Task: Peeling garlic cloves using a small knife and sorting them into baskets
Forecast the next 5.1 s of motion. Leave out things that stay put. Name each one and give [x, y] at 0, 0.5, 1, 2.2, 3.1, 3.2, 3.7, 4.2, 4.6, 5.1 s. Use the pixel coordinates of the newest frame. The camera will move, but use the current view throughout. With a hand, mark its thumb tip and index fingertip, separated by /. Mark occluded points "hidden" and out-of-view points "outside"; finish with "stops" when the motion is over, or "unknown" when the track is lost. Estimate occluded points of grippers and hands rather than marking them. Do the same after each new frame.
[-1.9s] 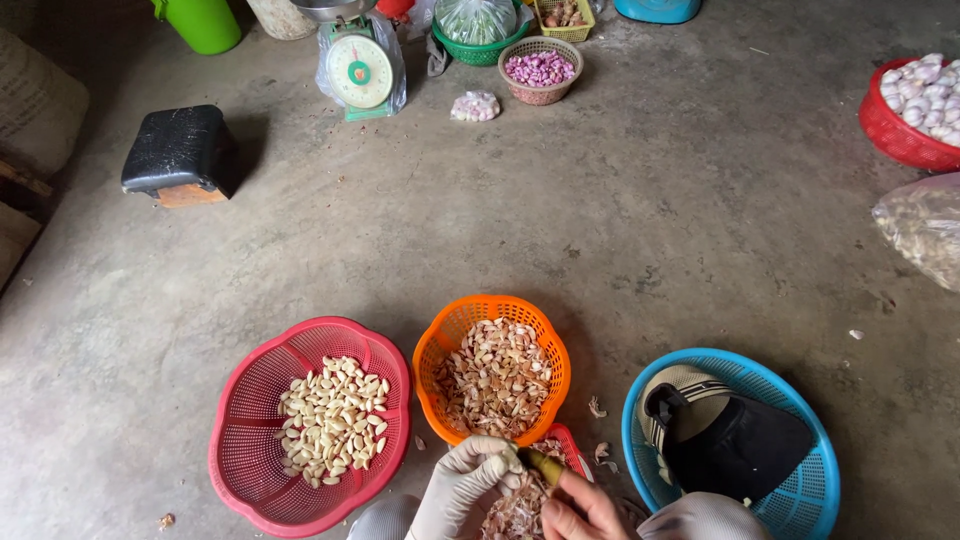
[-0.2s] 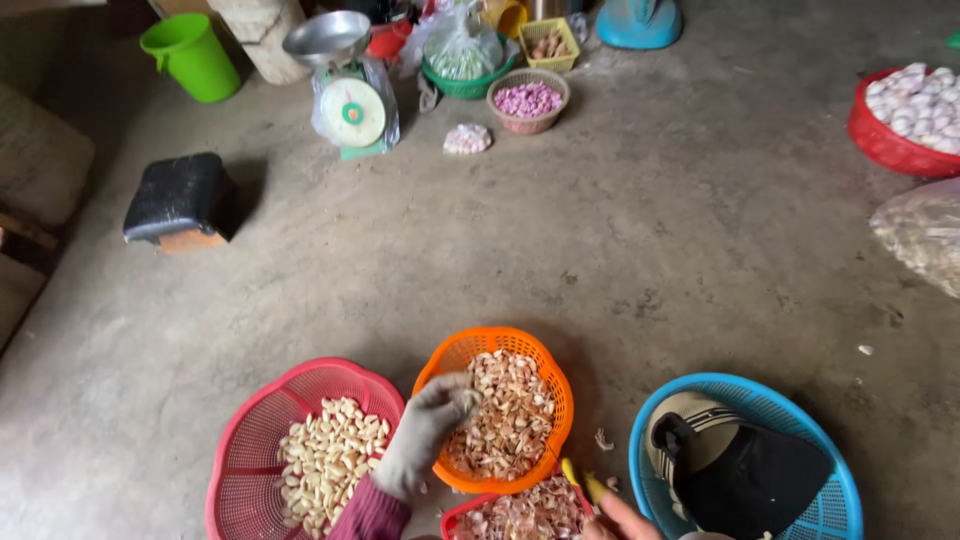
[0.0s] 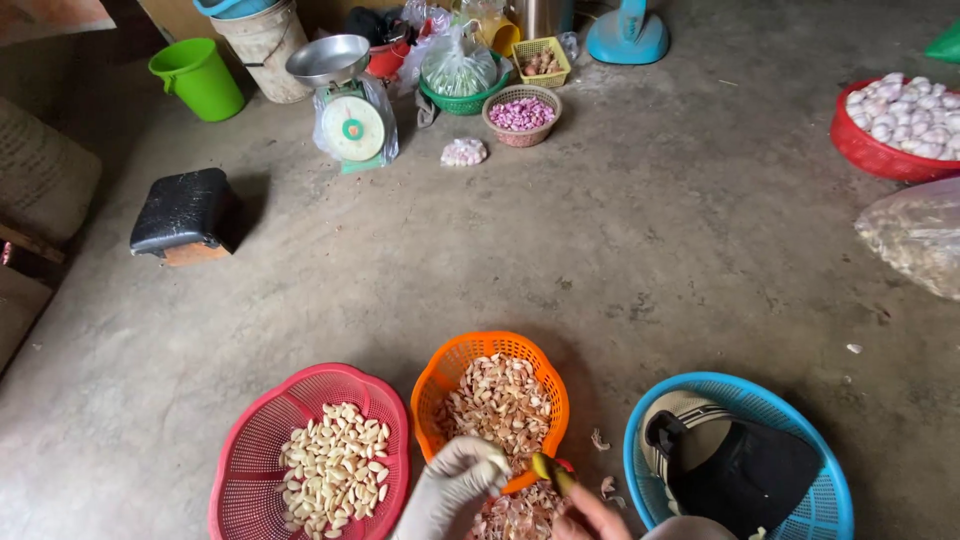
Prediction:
small knife: [561, 492] [527, 500] [531, 489] [532, 500] [555, 506] [548, 508] [549, 505] [543, 504] [540, 512] [527, 526]
garlic clove: [499, 463] [504, 484] [517, 487] [509, 495] [519, 496] [516, 504] [518, 502] [523, 502] [521, 507] [506, 520]
left hand: [489, 471]/[493, 459] [506, 494]/[505, 484] [519, 500]/[514, 489] [510, 506]/[506, 494] [493, 497]/[508, 484] [497, 503]/[507, 492] [522, 517]/[508, 507] [523, 516]/[517, 502] [513, 510]/[517, 496] [512, 522]/[508, 525]
right hand: [553, 529]/[542, 467] outside/[549, 497] [552, 538]/[536, 496] outside/[536, 496] outside/[575, 518] outside/[547, 509] outside/[535, 505] outside/[539, 516] outside/[540, 514] outside/[532, 517]

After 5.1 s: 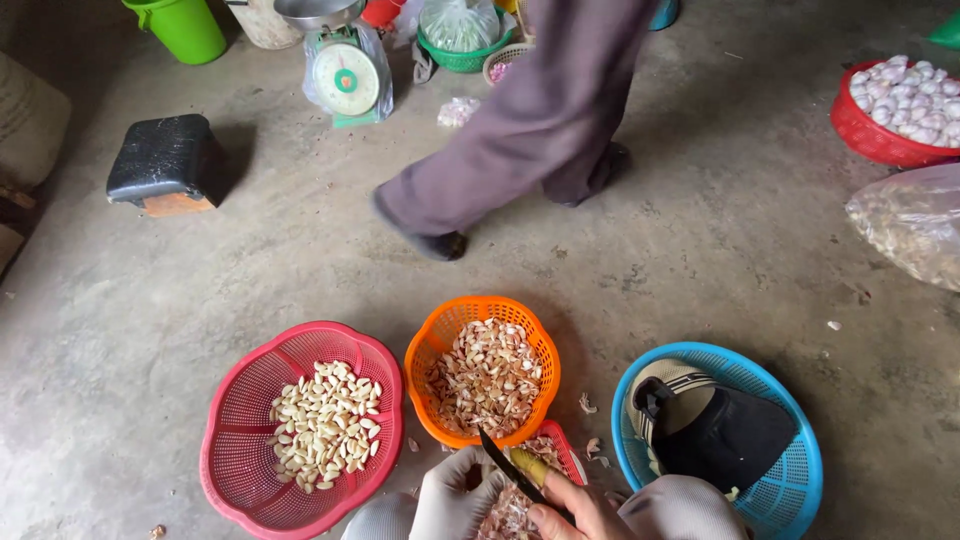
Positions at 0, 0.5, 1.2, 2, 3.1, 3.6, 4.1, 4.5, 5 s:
small knife: [519, 478] [518, 472] [533, 464] [524, 477] [596, 458] [593, 458] [590, 459] [572, 460] [549, 464]
garlic clove: [498, 472] [497, 467] [493, 466] [427, 456] hidden hidden hidden hidden hidden
garlic clove: hidden hidden hidden hidden hidden hidden [487, 371] [525, 436] [520, 453]
left hand: [504, 475]/[500, 478] [497, 473]/[490, 469] [498, 480]/[498, 459] [434, 467]/[433, 438] [374, 463]/[357, 456] [498, 380]/[509, 381] [494, 379]/[498, 368] [514, 434]/[517, 423] [517, 466]/[511, 455]
right hand: [542, 519]/[524, 471] [540, 513]/[521, 475] [560, 513]/[533, 468] [535, 510]/[519, 463] [614, 513]/[607, 456] unknown

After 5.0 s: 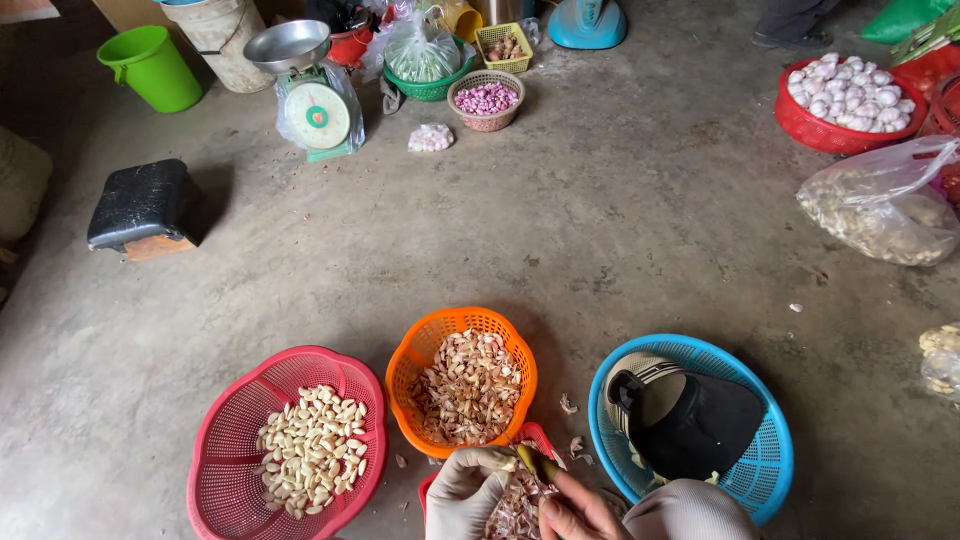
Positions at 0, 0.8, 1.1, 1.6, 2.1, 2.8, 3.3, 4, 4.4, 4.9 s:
small knife: [540, 472] [528, 476] [536, 475] [528, 484] [513, 493] [525, 486] [526, 490] [510, 505] [524, 492] [526, 495]
garlic clove: [509, 465] [507, 465] [512, 466] [505, 480] [492, 483] [497, 481] [493, 477] [491, 488] stops
left hand: [507, 478]/[500, 467] [513, 476]/[484, 443] [509, 482]/[500, 467] [503, 491]/[495, 454] [487, 481]/[488, 471] [492, 493]/[493, 463] [476, 481]/[481, 468] [492, 497]/[487, 485] [488, 494]/[481, 485] [483, 493]/[488, 484]
right hand: [545, 513]/[531, 466] [546, 523]/[553, 481] [550, 522]/[552, 486] [557, 533]/[556, 495] [536, 534]/[530, 488] [548, 538]/[548, 496] [534, 532]/[520, 480] [533, 539]/[524, 488] outside/[534, 493] outside/[545, 504]

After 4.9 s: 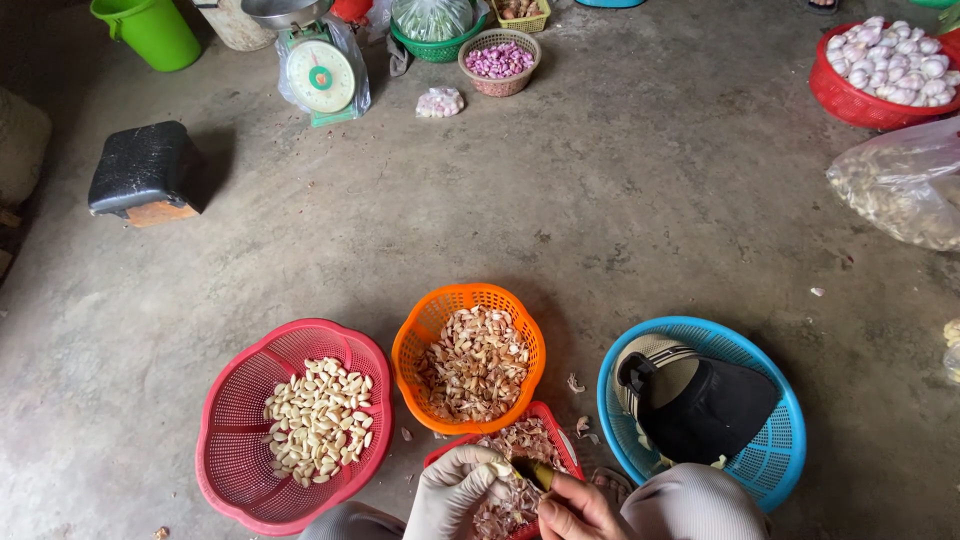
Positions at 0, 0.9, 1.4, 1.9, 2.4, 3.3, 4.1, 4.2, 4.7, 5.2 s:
small knife: [533, 477] [539, 477] [526, 476] [526, 478] [527, 482] [513, 486] stops
left hand: [490, 474]/[495, 465] [500, 480]/[490, 460] [511, 489]/[491, 433] [513, 494]/[472, 413] [514, 493]/[464, 414] [499, 483]/[489, 474] [503, 492]/[490, 478] [504, 491]/[489, 476] [495, 484]/[483, 474] [495, 490]/[486, 483]
right hand: [553, 525]/[551, 487] [549, 522]/[551, 478] [542, 528]/[533, 475] [554, 523]/[544, 484] [549, 533]/[546, 486] [539, 528]/[523, 477] [536, 537]/[538, 496] [539, 534]/[532, 491] [531, 536]/[518, 479] [536, 534]/[526, 491]

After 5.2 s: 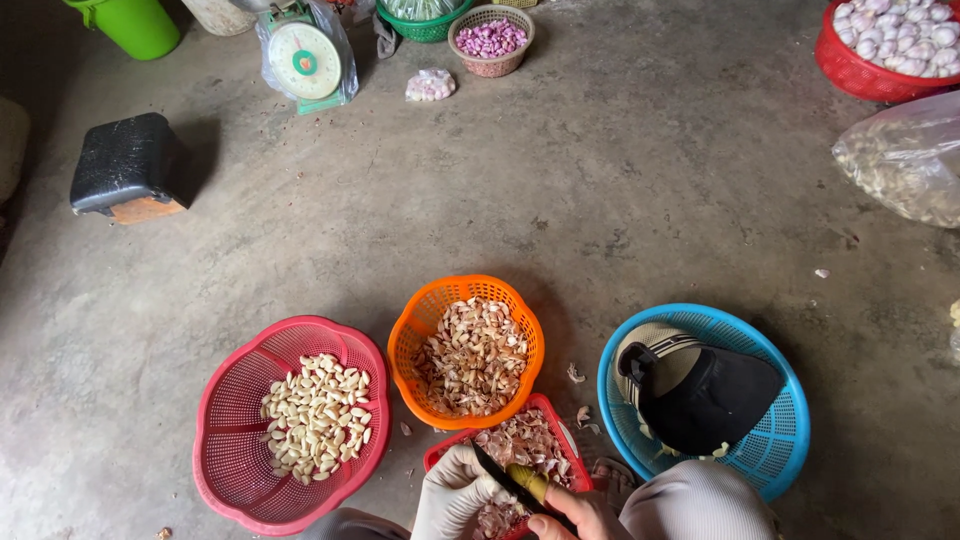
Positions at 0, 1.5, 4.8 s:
small knife: [511, 484] [514, 493] [563, 457]
left hand: [493, 483]/[484, 476] [515, 479]/[498, 459] [524, 448]/[526, 432]
right hand: [535, 526]/[524, 483] [552, 518]/[535, 474] [566, 491]/[563, 448]

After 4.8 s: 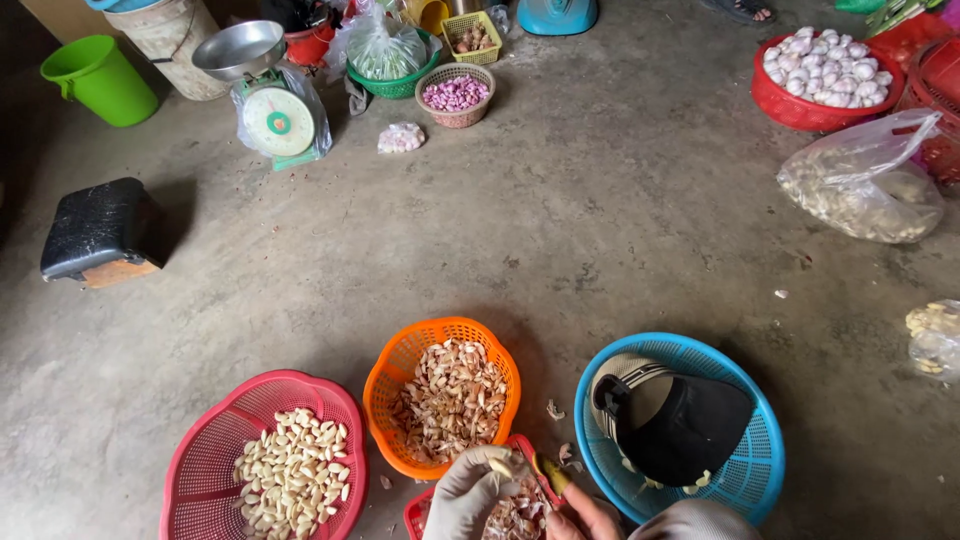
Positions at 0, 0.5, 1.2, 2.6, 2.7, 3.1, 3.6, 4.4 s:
small knife: [546, 484] [519, 496] [521, 505] [522, 498] [523, 496] [520, 486] [533, 488] [518, 495]
garlic clove: [499, 468] [500, 493] [494, 499] [496, 496] [498, 498] [504, 491] [492, 486] [507, 501]
left hand: [504, 477]/[506, 460] [495, 509]/[497, 500] [497, 510]/[491, 499] [493, 515]/[491, 501] [497, 511]/[494, 500] [504, 514]/[497, 486] [485, 500]/[478, 478] [495, 507]/[503, 501]
right hand: [551, 520]/[546, 476] [536, 538]/[513, 488] outside/[543, 510] outside/[538, 506] [535, 533]/[514, 491] [548, 531]/[525, 493] [544, 533]/[535, 483] [533, 537]/[526, 485]

